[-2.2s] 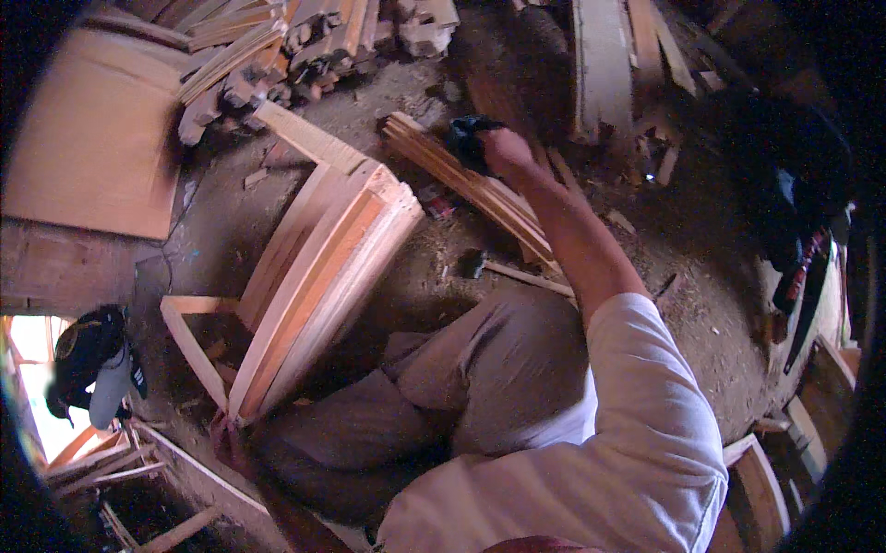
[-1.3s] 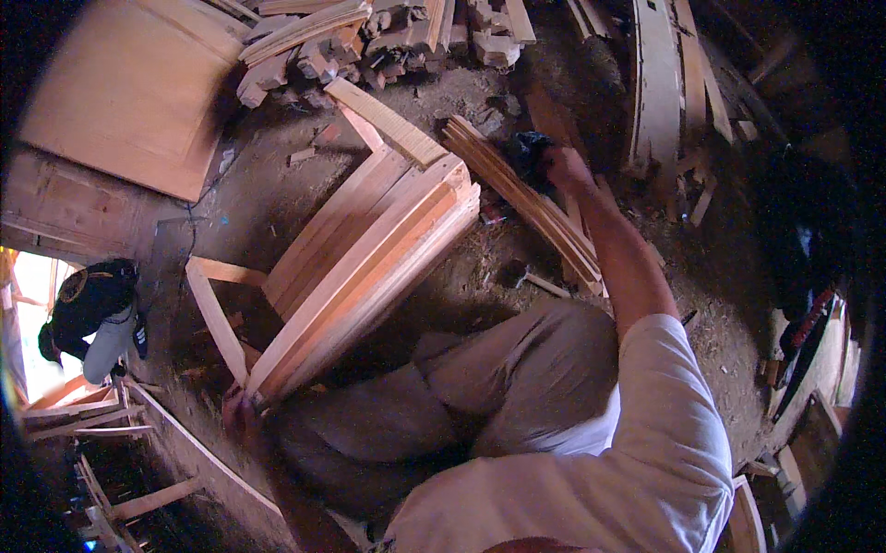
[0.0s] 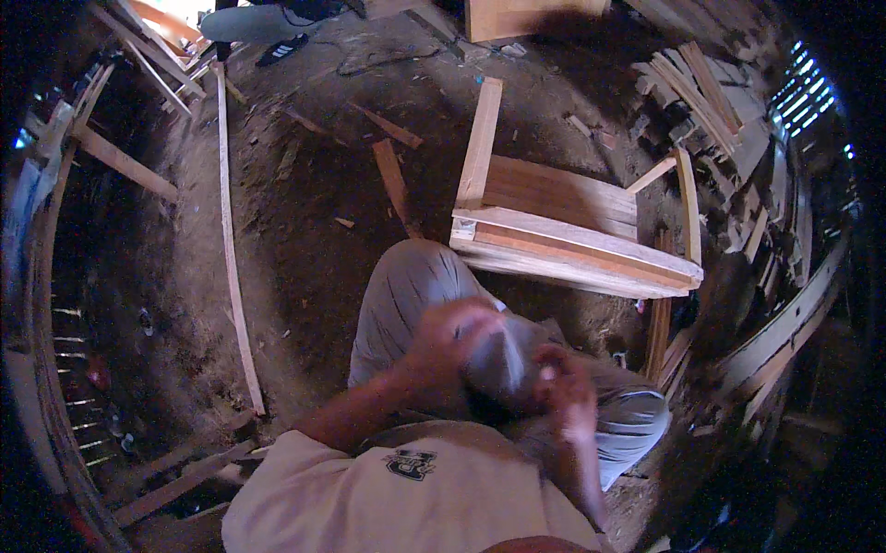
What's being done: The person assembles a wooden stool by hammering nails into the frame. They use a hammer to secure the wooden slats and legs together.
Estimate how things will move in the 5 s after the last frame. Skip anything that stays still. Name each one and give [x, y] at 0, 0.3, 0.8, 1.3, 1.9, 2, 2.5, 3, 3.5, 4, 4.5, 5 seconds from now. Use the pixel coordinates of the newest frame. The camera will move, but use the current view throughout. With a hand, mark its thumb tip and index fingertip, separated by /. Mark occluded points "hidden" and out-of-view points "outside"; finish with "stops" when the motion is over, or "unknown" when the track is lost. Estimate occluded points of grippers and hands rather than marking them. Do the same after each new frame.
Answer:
hammer with wooden handle: [620, 361] [620, 361] [620, 361] [620, 361] [620, 361] [620, 361] [620, 361] [620, 361] [620, 361] [620, 361] [620, 361] [661, 353]
small metal nail: hidden [451, 204] [451, 209] [458, 210] [464, 202] [457, 189] [483, 204] [494, 207] [494, 208] hidden hidden hidden
left hand: [490, 322]/[491, 318] [441, 200]/[443, 198] [443, 205]/[443, 201] [439, 207]/[441, 203] [452, 197]/[456, 196] [447, 187]/[450, 185] [469, 195]/[475, 192] [477, 202]/[483, 196] [483, 207]/[491, 199] [483, 210]/[485, 204] [463, 202]/[466, 196] [464, 200]/[466, 194]
right hand: [544, 373]/[545, 357] [638, 345]/[645, 331] [517, 267]/[515, 219] [518, 256]/[517, 228] [517, 254]/[512, 229] [513, 254]/[512, 231] [511, 257]/[506, 224] [509, 256]/[508, 223] [516, 252]/[511, 224] [607, 302]/[624, 270] [649, 407]/[655, 399] [660, 388]/[668, 379]

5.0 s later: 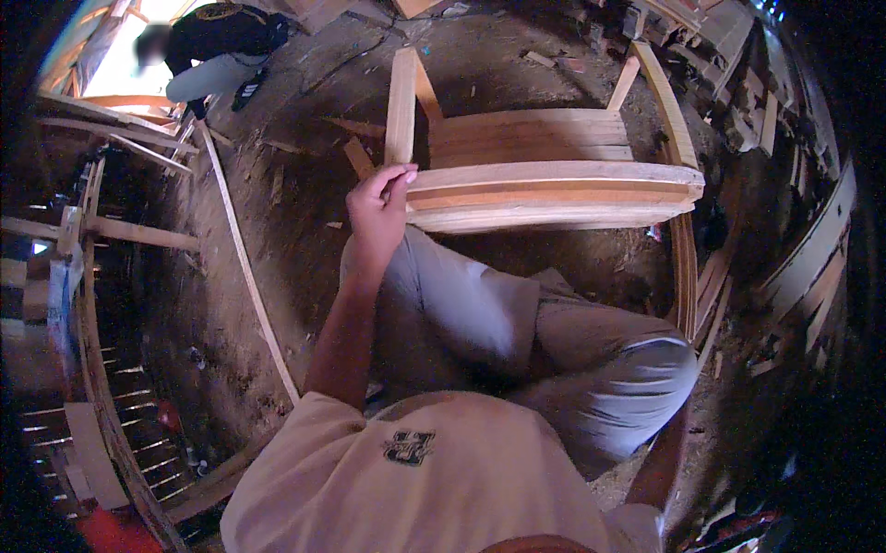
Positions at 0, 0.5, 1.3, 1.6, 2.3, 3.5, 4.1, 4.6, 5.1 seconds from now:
hammer with wooden handle: [682, 294] [733, 265] [468, 163] [488, 133] [470, 171] [472, 143] [447, 185] [482, 124] [613, 241]
left hand: [407, 174]/[408, 168] [439, 169]/[438, 165] [446, 174]/[443, 164] [448, 176]/[445, 164] [444, 174]/[441, 171] [444, 179]/[441, 175] [445, 181]/[442, 170] [445, 183]/[444, 168] [436, 182]/[437, 177]
right hand: [699, 331]/[708, 319] [728, 311]/[743, 285] [520, 222]/[528, 186] [546, 214]/[551, 177] [526, 231]/[524, 200] [532, 217]/[538, 180] [522, 219]/[520, 182] [528, 220]/[526, 183] [613, 314]/[626, 296]

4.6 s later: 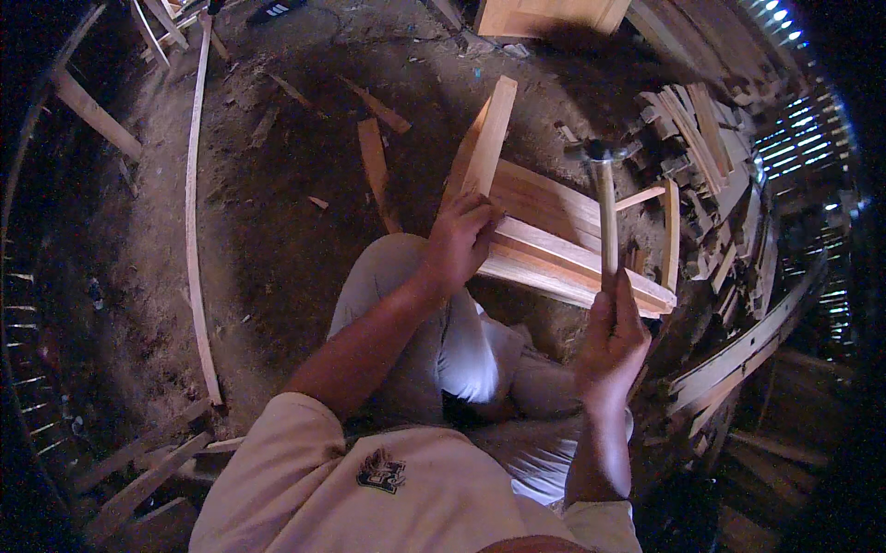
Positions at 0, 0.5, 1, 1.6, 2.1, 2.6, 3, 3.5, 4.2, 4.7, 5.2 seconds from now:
wooden slatted stool frame: [558, 235] [568, 241] [573, 242] [564, 236] [559, 230] [556, 230] [558, 233] [559, 231] [580, 243] [558, 232] [553, 231]
hammer with wooden handle: [608, 221] [611, 331] [597, 356] [580, 303] [572, 233] [614, 218] [554, 246] [636, 230] [625, 368] [606, 244] [552, 249]
left hand: [493, 226]/[501, 214] [482, 221]/[487, 217] [491, 243]/[483, 214] [485, 228]/[487, 216] [487, 227]/[500, 215] [491, 232]/[504, 214] [489, 234]/[504, 215] [489, 227]/[500, 214] [582, 282]/[591, 238] [582, 288]/[572, 246] [586, 288]/[574, 250]
right hand: [591, 305]/[597, 274] [591, 381]/[599, 368] [575, 395]/[584, 385] [581, 366]/[591, 342] [586, 306]/[591, 272] [608, 301]/[611, 267] [595, 310]/[601, 270] [618, 316]/[632, 286] [594, 416]/[604, 402] [595, 328]/[606, 298] [578, 324]/[584, 282]

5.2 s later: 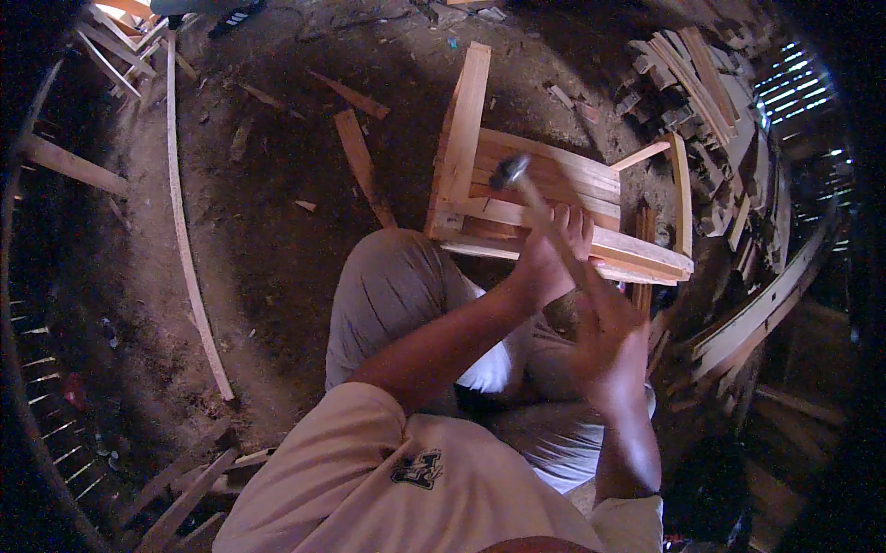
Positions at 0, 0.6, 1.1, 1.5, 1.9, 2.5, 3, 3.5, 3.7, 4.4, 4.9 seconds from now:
hammer with wooden handle: [550, 228] [548, 233] [671, 181] [546, 235] [611, 194] [617, 193] [553, 235] [626, 203] [677, 193] [701, 192] [604, 207]
right hand: [585, 311]/[588, 263] [599, 292]/[603, 255] [631, 293]/[643, 257] [604, 299]/[606, 268] [625, 287]/[626, 254] [620, 292]/[623, 257] [613, 291]/[618, 261] [638, 288]/[641, 259] [634, 278]/[648, 251] [642, 289]/[648, 258] [618, 291]/[625, 256]

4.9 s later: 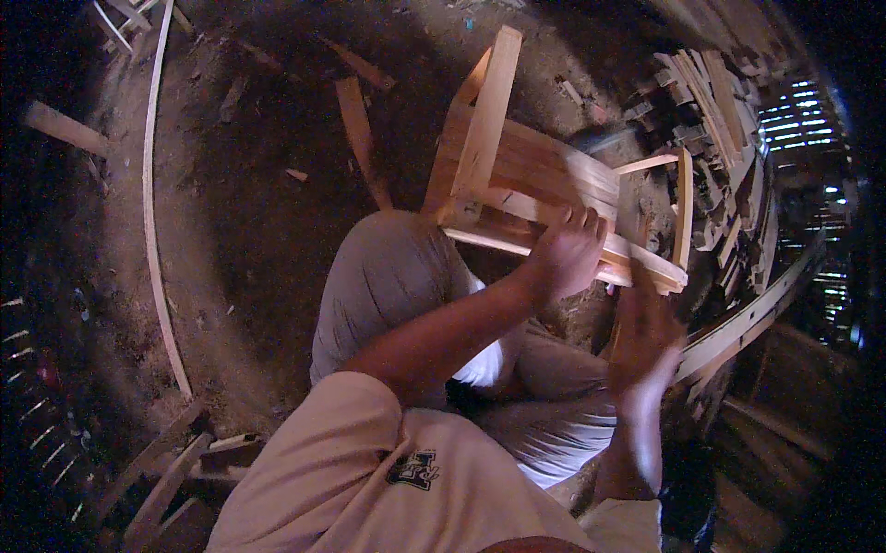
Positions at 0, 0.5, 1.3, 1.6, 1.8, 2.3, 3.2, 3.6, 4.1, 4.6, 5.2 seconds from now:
hammer with wooden handle: [623, 214] [562, 242] [599, 224] [590, 232] [718, 213] [595, 223] [616, 220] [704, 230] [574, 243] [579, 240] [558, 247]
left hand: [604, 266]/[594, 223] [608, 265]/[597, 221] [605, 268]/[598, 218] [608, 264]/[598, 220] [607, 262]/[595, 220] [607, 262]/[596, 217] [603, 267]/[596, 220] [602, 257]/[594, 221] [593, 246]/[593, 220] stops
right hand: [627, 300]/[637, 266] [617, 311]/[622, 282] [634, 304]/[644, 278] [628, 305]/[636, 279] [643, 297]/[659, 268] [619, 314]/[620, 286] [621, 302]/[633, 270] [621, 311]/[628, 281] [598, 321]/[616, 287] [617, 327]/[625, 303] [621, 316]/[626, 291]

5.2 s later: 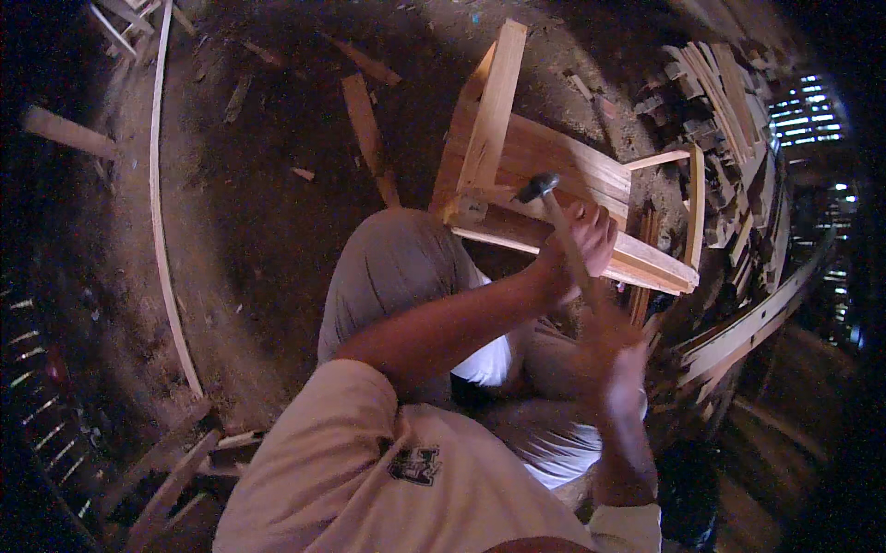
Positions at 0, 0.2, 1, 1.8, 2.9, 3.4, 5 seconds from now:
wooden slatted stool frame: [558, 195] [553, 188] [560, 194] [556, 194] [589, 207] [599, 223] [597, 216]
hammer with wooden handle: [568, 245] [612, 231] [610, 223] [566, 237] [612, 365] [653, 398] [627, 494]
left hand: [603, 244]/[604, 215] [599, 236]/[602, 213] [610, 246]/[611, 218] [611, 240]/[609, 214] [583, 251]/[586, 223] [558, 231]/[569, 188] [556, 227]/[563, 190]
right hand: [631, 316]/[636, 291] [630, 327]/[636, 305] [665, 320]/[675, 297] [633, 330]/[637, 307] [586, 402]/[578, 407] [624, 427]/[611, 429] [622, 488]/[621, 487]

